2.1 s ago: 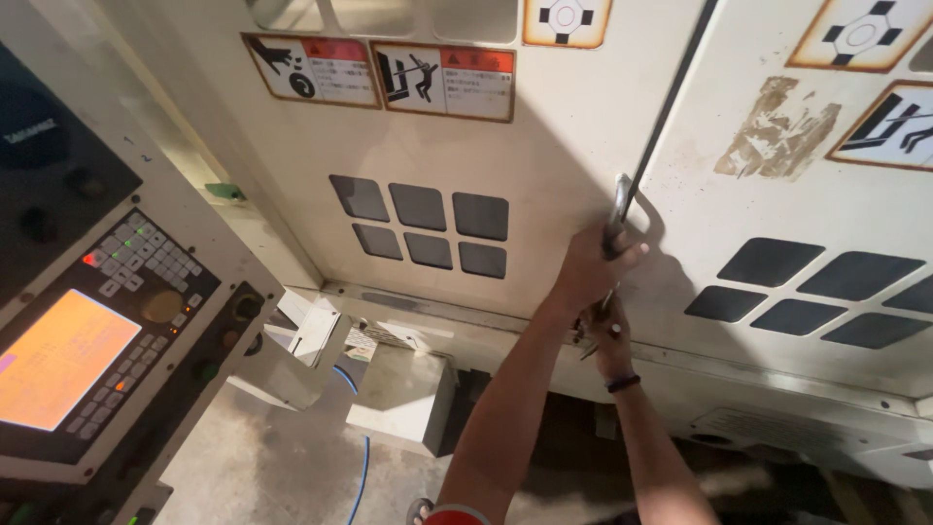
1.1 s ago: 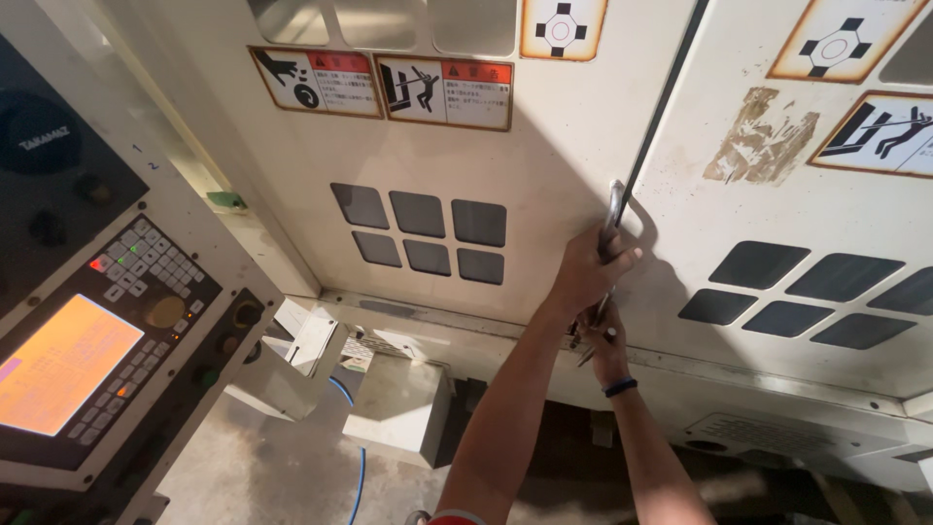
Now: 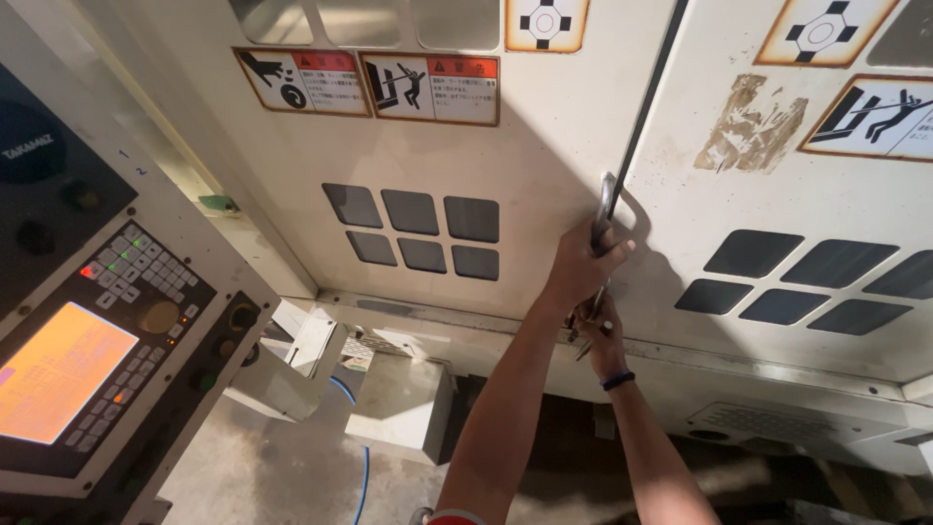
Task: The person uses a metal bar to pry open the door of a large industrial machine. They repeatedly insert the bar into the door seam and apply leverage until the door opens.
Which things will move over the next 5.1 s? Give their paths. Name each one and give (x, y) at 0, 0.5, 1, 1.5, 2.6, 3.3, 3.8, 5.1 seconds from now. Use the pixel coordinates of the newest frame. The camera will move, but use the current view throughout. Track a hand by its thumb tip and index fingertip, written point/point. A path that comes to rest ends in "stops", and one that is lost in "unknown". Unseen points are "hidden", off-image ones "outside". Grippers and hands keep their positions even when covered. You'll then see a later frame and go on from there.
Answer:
cream sliding machine door with torn sticker: (781, 194) (783, 197) (782, 198) (783, 199) (784, 198) (782, 197) (781, 197) (815, 204)
bunch of metal hex keys: (586, 338) (587, 338) (586, 338) (588, 339) (587, 339) (587, 340) (587, 340) (611, 345)
right hand: (580, 323)/(586, 302) (579, 324)/(593, 312) (579, 327)/(597, 317) (579, 327)/(597, 316) (579, 327)/(601, 317) (578, 328)/(597, 317) (580, 328)/(603, 321) (604, 328)/(612, 302)

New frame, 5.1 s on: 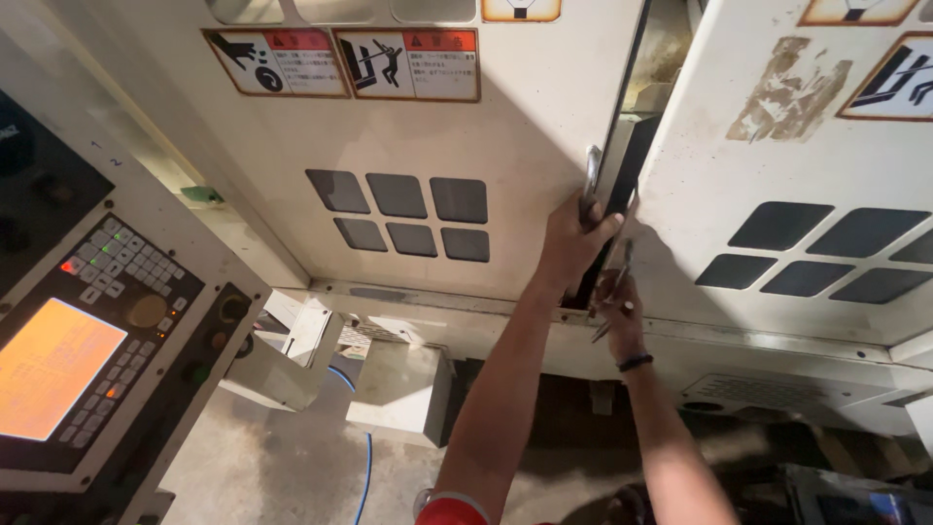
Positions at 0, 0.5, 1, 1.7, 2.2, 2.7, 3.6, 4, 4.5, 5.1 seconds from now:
cream sliding machine door with red warning labels: (407, 139) (405, 140) (408, 138) (426, 140) (431, 144) (430, 148) (437, 147) stops
cream sliding machine door with torn sticker: (809, 166) (833, 173) (836, 181) (850, 201) (833, 198) (824, 194) (826, 196) (828, 195) (823, 192) (817, 196)
bunch of metal hex keys: (605, 318) (619, 321) (622, 323) (613, 332) (613, 330) (614, 330) (621, 329) (627, 324) (629, 318) (633, 330)
left hand: (617, 218)/(594, 221) (617, 219)/(597, 218) (620, 221)/(598, 218) (627, 232)/(603, 234) (634, 235)/(613, 231) (633, 234)/(613, 231) (640, 230)/(618, 228) stops
right hand: (598, 301)/(605, 274) (615, 304)/(622, 279) (618, 307)/(630, 284) (606, 318)/(623, 290) (605, 318)/(617, 292) (604, 318)/(619, 289) (609, 323)/(623, 290) (612, 324)/(625, 292) (620, 317)/(632, 295) (618, 325)/(646, 282)

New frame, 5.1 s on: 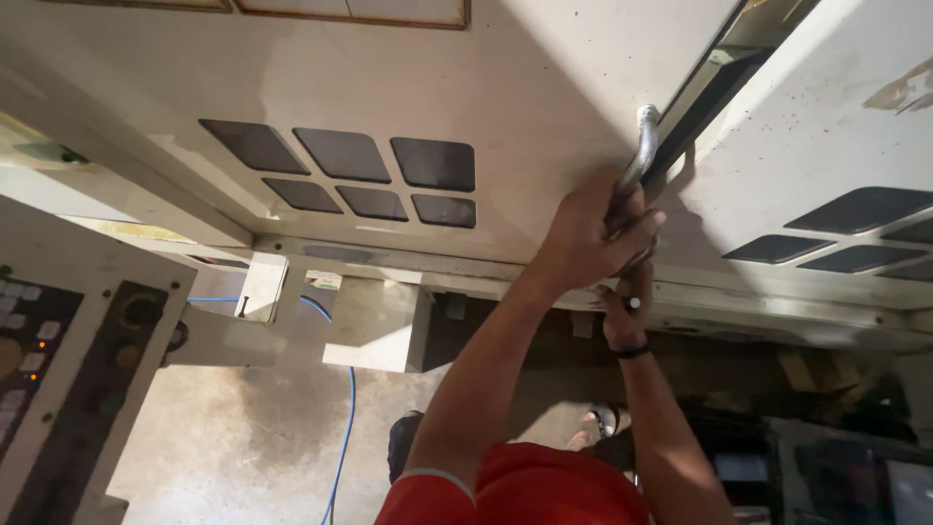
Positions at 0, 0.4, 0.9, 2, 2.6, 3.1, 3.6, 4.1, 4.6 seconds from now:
cream sliding machine door with red warning labels: (372, 85) (378, 88) (384, 88) (395, 96) (378, 96) (379, 83) (384, 86) (370, 100) (361, 133)
cream sliding machine door with torn sticker: (860, 153) (872, 150) (868, 159) (881, 154) (838, 165) (871, 162) (870, 164) (896, 181) (889, 177)
bunch of metal hex keys: (617, 298) (620, 298) (615, 302) (622, 300) (615, 308) (616, 306) (616, 304) (611, 309) (612, 323)
left hand: (657, 220)/(630, 213) (660, 221)/(640, 204) (655, 221)/(638, 205) (662, 213)/(643, 199) (654, 235)/(635, 213) (655, 232)/(644, 198) (653, 223)/(643, 197) (654, 236)/(625, 235) (652, 247)/(625, 235)
right hand: (600, 292)/(636, 242) (600, 285)/(635, 249) (602, 290)/(636, 243) (608, 290)/(626, 253) (601, 297)/(631, 258) (602, 293)/(640, 251) (604, 291)/(634, 249) (606, 299)/(617, 272) (606, 303)/(610, 288)

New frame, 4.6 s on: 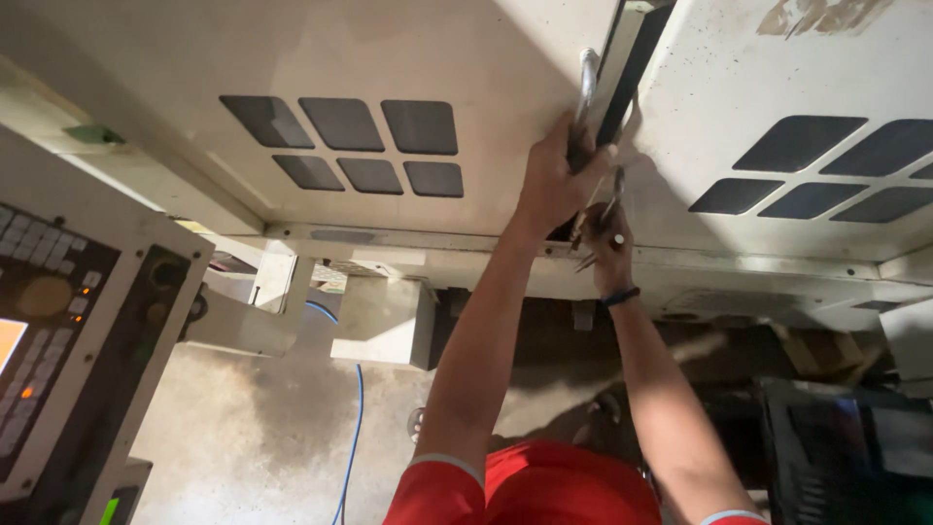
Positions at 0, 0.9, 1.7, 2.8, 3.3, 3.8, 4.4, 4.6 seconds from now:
cream sliding machine door with red warning labels: (360, 61) (368, 72) (369, 61) (328, 77) stops
cream sliding machine door with torn sticker: (816, 82) (813, 94) (829, 97) (821, 92) stops
left hand: (610, 149)/(587, 143) (614, 155)/(587, 155) (614, 160)/(591, 152) (571, 149)/(543, 151) (568, 149)/(543, 153) stops
right hand: (587, 231)/(590, 216) (584, 242)/(591, 218) (586, 248)/(592, 220) stops

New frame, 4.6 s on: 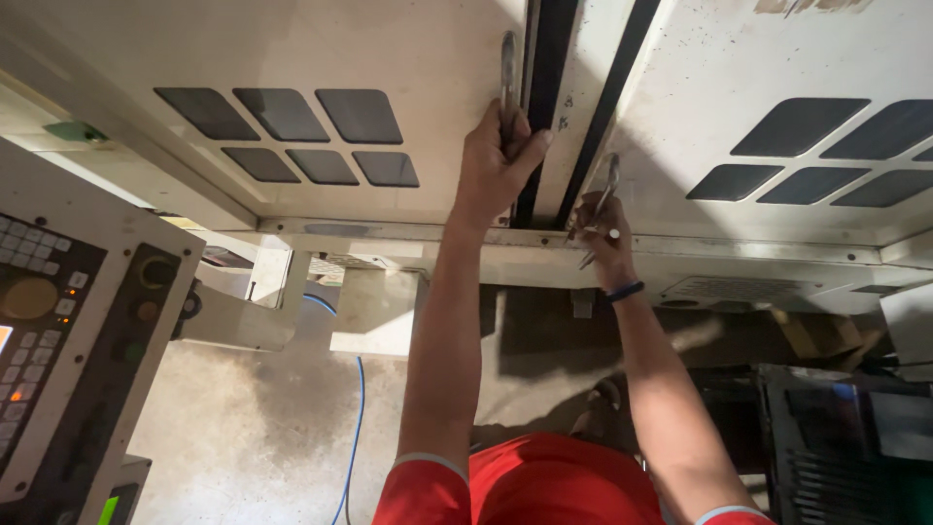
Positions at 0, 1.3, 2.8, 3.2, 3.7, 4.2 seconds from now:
cream sliding machine door with red warning labels: (294, 58) (191, 74) (65, 51) (54, 50) (32, 15) outside
cream sliding machine door with torn sticker: (809, 67) (849, 108) hidden hidden hidden hidden
bunch of metal hex keys: (592, 241) (674, 241) hidden (539, 306) (415, 157) (421, 54)
left hand: (544, 135)/(519, 137) (390, 124)/(365, 129) (205, 104)/(189, 118) (188, 106)/(172, 112) (185, 104)/(162, 114) (185, 109)/(163, 121)
right hand: (579, 234)/(585, 203) (678, 222)/(687, 205) (676, 298)/(686, 300) (525, 307)/(532, 295) (412, 153)/(417, 148) (420, 49)/(422, 55)

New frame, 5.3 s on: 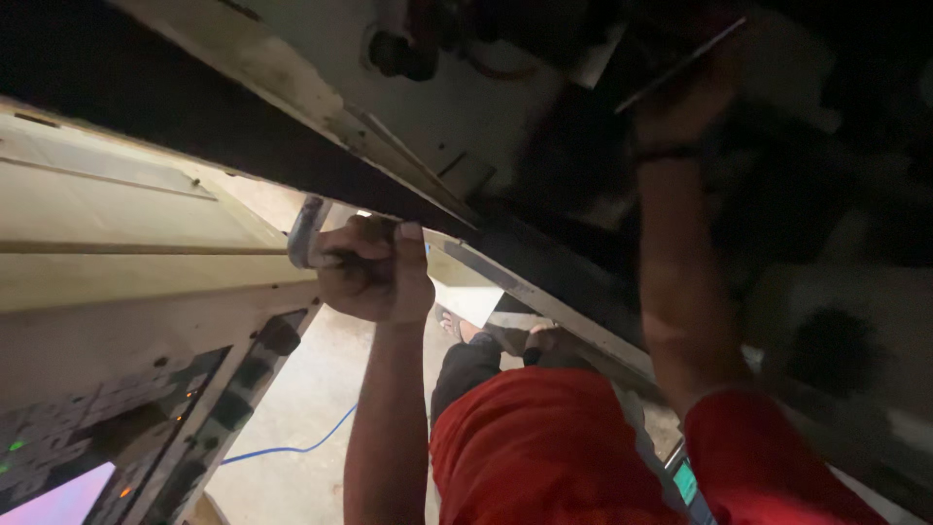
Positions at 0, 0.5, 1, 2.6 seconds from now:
cream sliding machine door with red warning labels: (189, 146) (220, 140) (220, 138) (282, 129)
bunch of metal hex keys: (681, 66) (694, 87) (696, 82) hidden
left hand: (409, 227)/(375, 248) (414, 224)/(376, 244) (429, 241)/(405, 263) (392, 196)/(352, 195)
right hand: (716, 51)/(700, 31) (710, 66)/(700, 51) (713, 53)/(707, 39) unknown

